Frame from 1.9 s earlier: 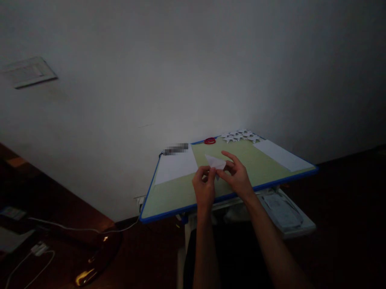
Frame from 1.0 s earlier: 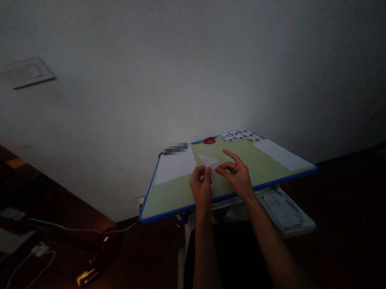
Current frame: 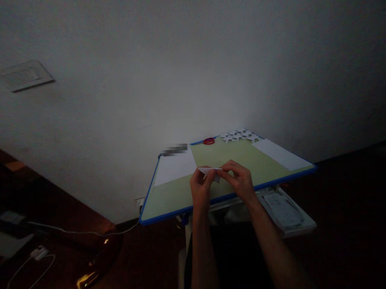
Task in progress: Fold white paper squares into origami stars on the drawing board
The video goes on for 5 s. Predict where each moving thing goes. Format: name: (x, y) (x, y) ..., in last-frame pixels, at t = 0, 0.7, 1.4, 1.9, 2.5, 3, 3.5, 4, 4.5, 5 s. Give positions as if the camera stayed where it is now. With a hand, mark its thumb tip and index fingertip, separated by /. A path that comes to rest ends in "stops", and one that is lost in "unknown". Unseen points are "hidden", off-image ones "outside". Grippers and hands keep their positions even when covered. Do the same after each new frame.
white folded origami paper: (210, 172) (213, 166) (212, 167) (214, 168) (214, 163) (214, 165) (212, 163) (209, 164) (210, 166) (217, 168)
left hand: (214, 170)/(211, 170) (210, 167)/(209, 166) (211, 168)/(211, 162) (206, 170)/(209, 164) (204, 168)/(205, 163) (198, 165)/(202, 164) (209, 167)/(203, 161) (212, 168)/(199, 162) (210, 168)/(199, 165) (221, 172)/(210, 169)
right hand: (218, 172)/(219, 175) (220, 166)/(220, 164) (215, 176)/(214, 166) (223, 161)/(221, 161) (220, 167)/(222, 165) (226, 167)/(221, 167) (219, 170)/(219, 162) (216, 169)/(218, 162) (218, 168)/(219, 160) (224, 165)/(227, 154)

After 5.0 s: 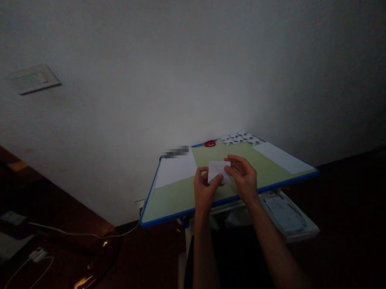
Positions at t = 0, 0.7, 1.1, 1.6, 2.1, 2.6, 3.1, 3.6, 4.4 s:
left hand: (223, 174)/(211, 171) (217, 172)/(215, 172) (217, 172)/(214, 170) (220, 174)/(217, 170) (219, 172)/(219, 170) (217, 172)/(216, 169) (219, 172)/(219, 171) (222, 174)/(222, 168) (218, 173)/(215, 167)
right hand: (226, 167)/(229, 157) (223, 169)/(222, 161) (223, 168)/(222, 164) (224, 168)/(226, 169) (224, 169)/(225, 170) (220, 169)/(222, 167) (221, 169)/(223, 166) (220, 168)/(221, 167) (222, 169)/(221, 164)

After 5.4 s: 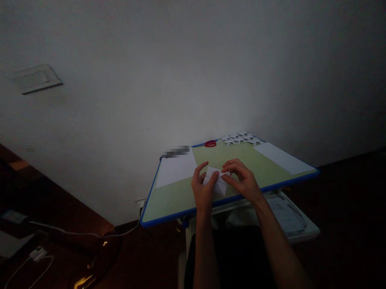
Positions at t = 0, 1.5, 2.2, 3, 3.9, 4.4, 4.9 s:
white folded origami paper: (217, 179) (218, 179) (216, 178) (216, 176) (215, 171) stops
left hand: (219, 172)/(207, 162) (221, 173)/(217, 170) (219, 173)/(215, 170) (221, 174)/(218, 172) (221, 174)/(203, 160) (224, 176)/(207, 160) (223, 175)/(207, 161)

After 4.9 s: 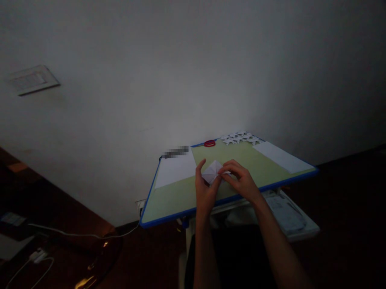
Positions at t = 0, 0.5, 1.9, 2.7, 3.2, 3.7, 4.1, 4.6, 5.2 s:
left hand: (222, 175)/(206, 161) (221, 176)/(213, 166) (219, 174)/(214, 165) (219, 172)/(212, 165) (216, 171)/(209, 165) (218, 172)/(210, 164) (218, 173)/(209, 165) (221, 174)/(212, 164) (219, 173)/(212, 166)
right hand: (222, 174)/(219, 175) (221, 176)/(219, 175) (221, 175)/(222, 174) (221, 173)/(218, 173) (221, 172)/(220, 170) (221, 171)/(222, 171) (221, 172)/(223, 170) stops

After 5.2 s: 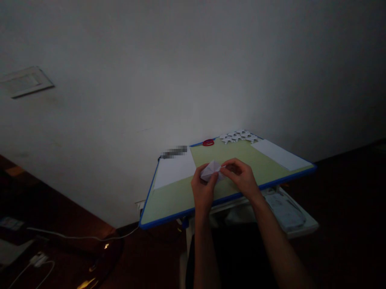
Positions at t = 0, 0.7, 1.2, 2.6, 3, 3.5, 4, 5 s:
left hand: (218, 172)/(211, 166) (220, 174)/(211, 166) (219, 173)/(212, 167) (218, 175)/(211, 170) (218, 175)/(212, 171) (219, 177)/(212, 171) (217, 175)/(211, 171) (216, 172)/(202, 163)

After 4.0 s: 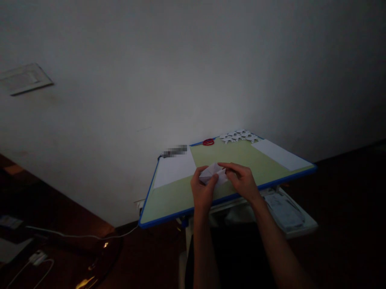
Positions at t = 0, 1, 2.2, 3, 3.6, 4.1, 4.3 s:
left hand: (217, 175)/(210, 170) (216, 172)/(201, 162) (223, 175)/(218, 169) (218, 173)/(214, 170) (215, 174)/(210, 171) (212, 173)/(207, 170) (211, 173)/(206, 170)
right hand: (226, 171)/(218, 166) (219, 172)/(223, 173) (222, 172)/(225, 174) (221, 174)/(221, 175) (222, 177)/(218, 176) (223, 176)/(217, 173) (222, 173)/(217, 173)

